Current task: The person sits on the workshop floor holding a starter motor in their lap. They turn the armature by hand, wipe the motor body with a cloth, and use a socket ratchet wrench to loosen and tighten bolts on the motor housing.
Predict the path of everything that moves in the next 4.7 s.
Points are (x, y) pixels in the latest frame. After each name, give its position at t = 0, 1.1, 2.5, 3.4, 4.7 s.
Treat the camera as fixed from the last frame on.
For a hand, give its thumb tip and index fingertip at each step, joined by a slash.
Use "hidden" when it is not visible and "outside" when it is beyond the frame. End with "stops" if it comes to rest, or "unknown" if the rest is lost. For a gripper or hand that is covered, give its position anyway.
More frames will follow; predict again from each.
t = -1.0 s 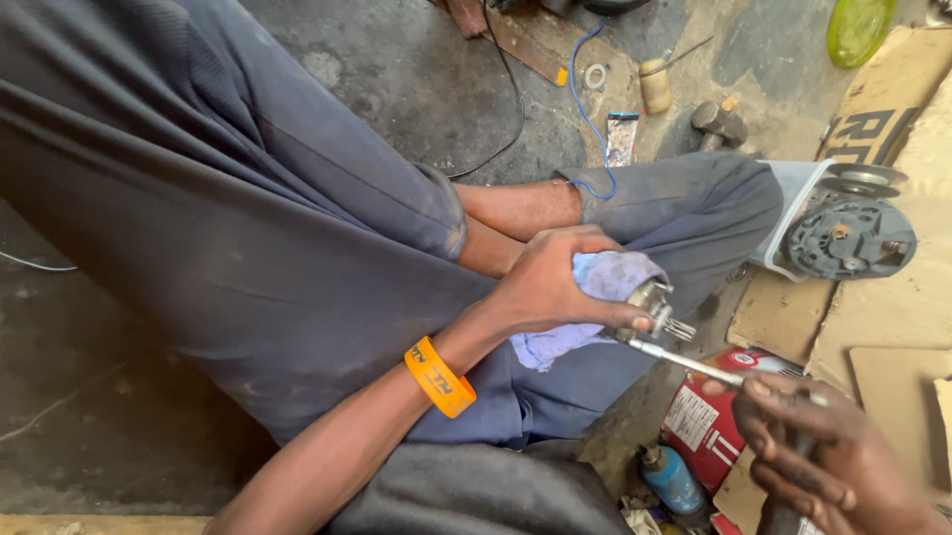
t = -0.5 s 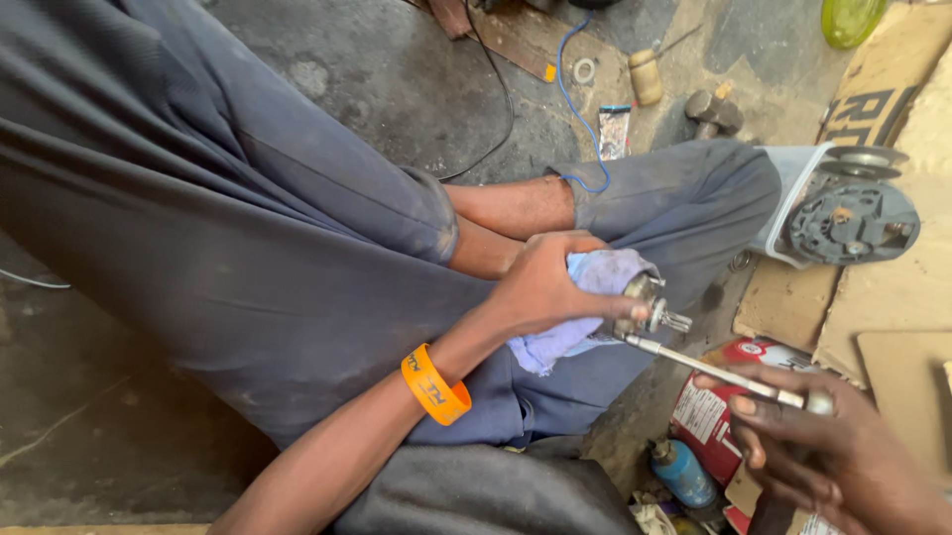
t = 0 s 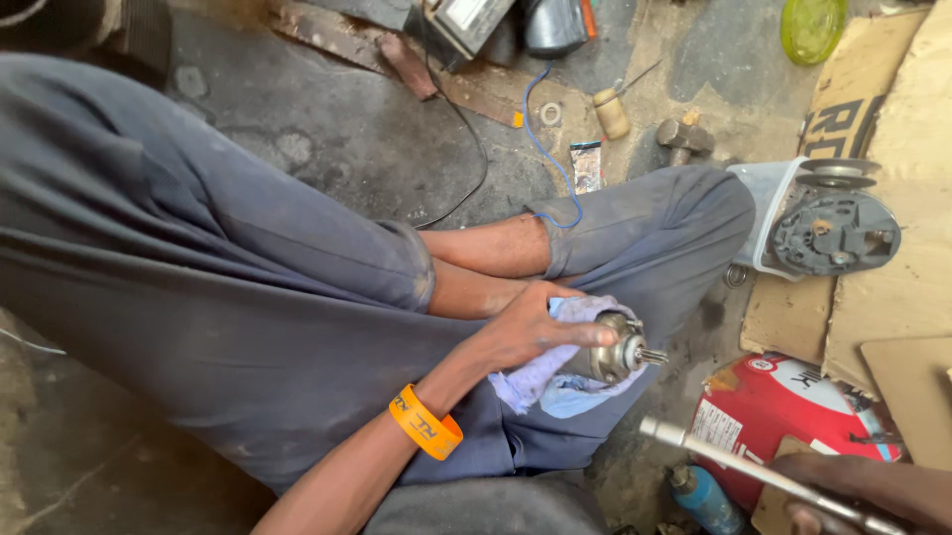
starter motor: (611, 348) (604, 353) (608, 360) (622, 378) (628, 378)
light purple cloth: (547, 372) (544, 367) (543, 376) (557, 382) (590, 354)
socket ratchet wrench: (803, 492) (768, 367) (850, 286) (742, 392) (878, 342)
left hand: (611, 344)/(606, 338) (603, 354)/(603, 334) (604, 355)/(611, 338) (616, 382)/(613, 345) (634, 395)/(609, 344)
right hand: (790, 494)/(758, 453) (732, 381)/(722, 347) (801, 399)/(739, 342) (775, 413)/(754, 408) (789, 434)/(762, 389)

